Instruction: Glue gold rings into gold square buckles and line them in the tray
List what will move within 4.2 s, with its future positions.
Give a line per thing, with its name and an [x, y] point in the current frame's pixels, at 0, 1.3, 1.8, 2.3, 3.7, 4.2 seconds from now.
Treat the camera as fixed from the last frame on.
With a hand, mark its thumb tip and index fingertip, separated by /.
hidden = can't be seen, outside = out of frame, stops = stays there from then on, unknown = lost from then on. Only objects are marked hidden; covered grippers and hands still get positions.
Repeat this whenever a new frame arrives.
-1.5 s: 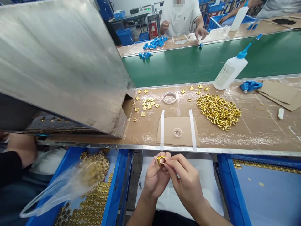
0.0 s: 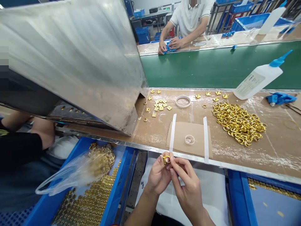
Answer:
gold square buckle with ring: [166, 159] [172, 162] [166, 164] [167, 162] [166, 164] [166, 159]
left hand: [167, 156]/[167, 163] [172, 157]/[171, 167] [165, 158]/[167, 168] [167, 158]/[166, 167] [166, 159]/[166, 167] [167, 152]/[166, 161]

